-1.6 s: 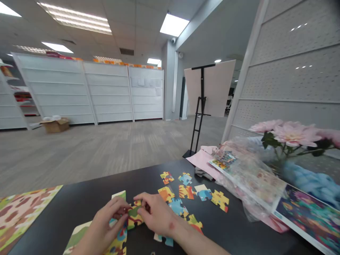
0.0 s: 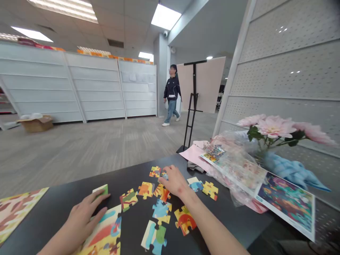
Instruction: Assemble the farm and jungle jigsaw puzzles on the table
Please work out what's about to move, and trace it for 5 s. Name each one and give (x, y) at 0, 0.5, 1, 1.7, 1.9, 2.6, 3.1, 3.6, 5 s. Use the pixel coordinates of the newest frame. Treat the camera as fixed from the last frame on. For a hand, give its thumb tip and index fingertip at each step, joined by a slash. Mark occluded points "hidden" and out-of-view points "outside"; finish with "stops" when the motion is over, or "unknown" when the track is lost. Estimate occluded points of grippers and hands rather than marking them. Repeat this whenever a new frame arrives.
yellow puzzle piece with red corner: (210, 190) (214, 207) (189, 211) (141, 200) (117, 212) (125, 209) (126, 215) (125, 211) (142, 245)
blue, green and cream puzzle piece: (154, 237) (154, 237) (154, 237) (154, 237) (154, 237) (154, 237) (154, 237) hidden (157, 209)
blue elephant-face puzzle piece: (165, 175) (171, 164) stops
left hand: (103, 206)/(110, 196) (103, 205)/(111, 196) (104, 206)/(111, 196) (105, 207)/(111, 195) (111, 219)/(111, 194) (117, 216)/(124, 202) (112, 221)/(120, 213) (108, 223)/(122, 206) (112, 218)/(121, 209)
right hand: (161, 178)/(163, 173) (217, 212)/(212, 202) (193, 205)/(190, 192) (143, 189)/(153, 196) (124, 199)/(131, 206) (129, 199)/(133, 200) (136, 205)/(128, 206) (134, 216)/(126, 215) (153, 215)/(154, 202)

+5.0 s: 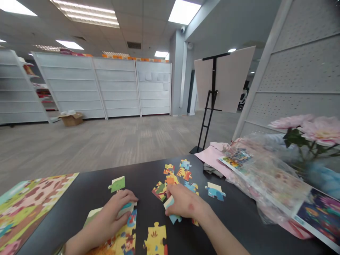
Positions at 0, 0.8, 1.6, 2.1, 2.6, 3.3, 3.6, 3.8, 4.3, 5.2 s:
blue, green and cream puzzle piece: (172, 209) (139, 203) (140, 205) (159, 226) stops
blue puzzle piece with cream edge: (215, 191) (215, 191) (215, 191) (215, 191) (193, 199) (154, 212) (142, 203) (140, 206) (139, 206) (133, 205)
left hand: (129, 209)/(137, 202) (125, 213)/(139, 199) (126, 213)/(137, 206) (129, 210)/(137, 200) (118, 214)/(136, 199) (119, 213)/(136, 200) (118, 214)/(134, 203) (119, 214)/(135, 205) (121, 213)/(139, 203) (121, 227)/(133, 205)
right hand: (167, 214)/(169, 201) (146, 197)/(145, 197) (148, 208)/(142, 206) (171, 194)/(167, 193) unknown

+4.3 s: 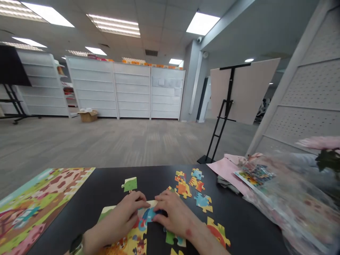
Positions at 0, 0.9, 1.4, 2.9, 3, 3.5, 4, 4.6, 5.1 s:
green, red and yellow puzzle piece: hidden (168, 199) (195, 208) stops
blue puzzle piece with cream edge: (150, 211) (144, 208) stops
blue puzzle piece with yellow edge: (203, 202) (203, 202) (203, 202) (166, 208) (177, 210) (154, 215) (158, 209) (159, 208) (152, 233)
left hand: (134, 216)/(151, 208) (133, 230)/(144, 210) (129, 227)/(140, 207) (129, 232)/(143, 210) (130, 233)/(143, 210) (128, 235)/(143, 210) (128, 235)/(143, 211) (128, 236)/(143, 211) (132, 234)/(143, 210)
right hand: (155, 216)/(152, 212) (170, 209)/(166, 197) (180, 199)/(171, 190) (171, 201)/(164, 198) (180, 201)/(172, 200) (162, 217)/(159, 202) (164, 216)/(155, 209) (166, 217)/(155, 208) (161, 244)/(148, 227)

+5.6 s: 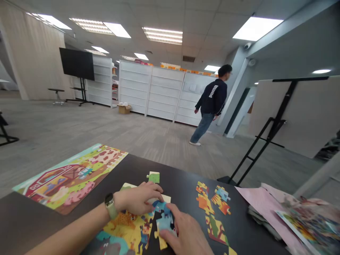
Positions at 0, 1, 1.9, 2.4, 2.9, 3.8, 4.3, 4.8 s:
green, red and yellow puzzle piece: (216, 229) (216, 229) (216, 229) (216, 229) (216, 229) (216, 229) (216, 229) (207, 228)
blue puzzle piece with yellow edge: (165, 227) (162, 220) (160, 224) stops
blue elephant-face puzzle piece: (222, 193) (222, 193) (222, 193) (225, 195) (217, 194) (172, 211) (175, 227) (174, 231)
left hand: (151, 211)/(164, 205) (151, 211)/(164, 205) (152, 219)/(163, 205) (154, 223)/(158, 215) unknown
right hand: (164, 234)/(164, 211) (171, 239)/(164, 226) (217, 199)/(208, 196) (245, 203)/(235, 197) (223, 204)/(218, 193) (181, 213)/(179, 205) (178, 224)/(184, 235) (205, 246)/(203, 230)

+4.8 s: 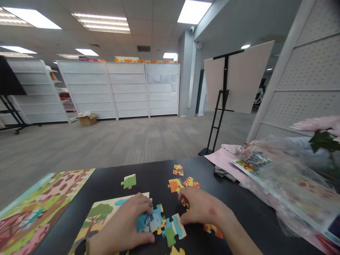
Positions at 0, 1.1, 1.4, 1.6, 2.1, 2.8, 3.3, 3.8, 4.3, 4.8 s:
green puzzle piece with cream edge: (129, 181) (129, 181) (129, 181) (129, 181) (129, 181) (131, 180) (127, 184) (137, 190) (141, 199) (153, 196)
green, red and yellow puzzle piece: (184, 200) (193, 203) stops
yellow puzzle piece with red corner: (177, 251) (177, 251) (177, 251) (177, 251) (177, 251) (177, 251) (213, 228) (233, 215) stops
blue, green and cream puzzle piece: (174, 229) (157, 194) (156, 197) (157, 196) (161, 191) (197, 175) (200, 175) stops
left hand: (154, 239)/(151, 219) (147, 221)/(154, 202) (149, 221)/(154, 201) (146, 218)/(154, 199) (129, 189)/(134, 181) (130, 188)/(133, 182) (129, 189)/(132, 181) (136, 188)/(136, 174) (142, 194)/(143, 184) (134, 207)/(149, 194)
right hand: (182, 217)/(179, 205) (160, 194)/(158, 185) (161, 194)/(157, 192) (168, 197)/(158, 190) (169, 197)/(163, 187) (197, 176)/(194, 175) unknown

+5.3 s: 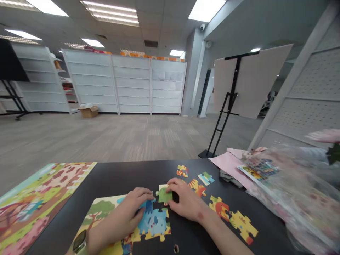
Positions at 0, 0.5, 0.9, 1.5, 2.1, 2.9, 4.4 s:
green puzzle piece with cream edge: (165, 194) (162, 185) (162, 185) (162, 185) (162, 185) (163, 181) (181, 205)
blue, green and cream puzzle piece: (206, 178) (206, 178) (204, 176) (159, 185) (156, 198) (161, 197) (161, 197)
left hand: (141, 209)/(156, 201) (143, 207)/(156, 197) (142, 209)/(156, 198) (141, 209)/(151, 180) (140, 211)/(155, 188) (141, 213)/(161, 205) (152, 231)/(161, 204)
right hand: (170, 200)/(166, 194) (175, 180)/(172, 171) (206, 181)/(204, 172) (163, 185)/(169, 189) (161, 196)/(160, 189) (174, 189)/(162, 184) (176, 212)/(170, 201)

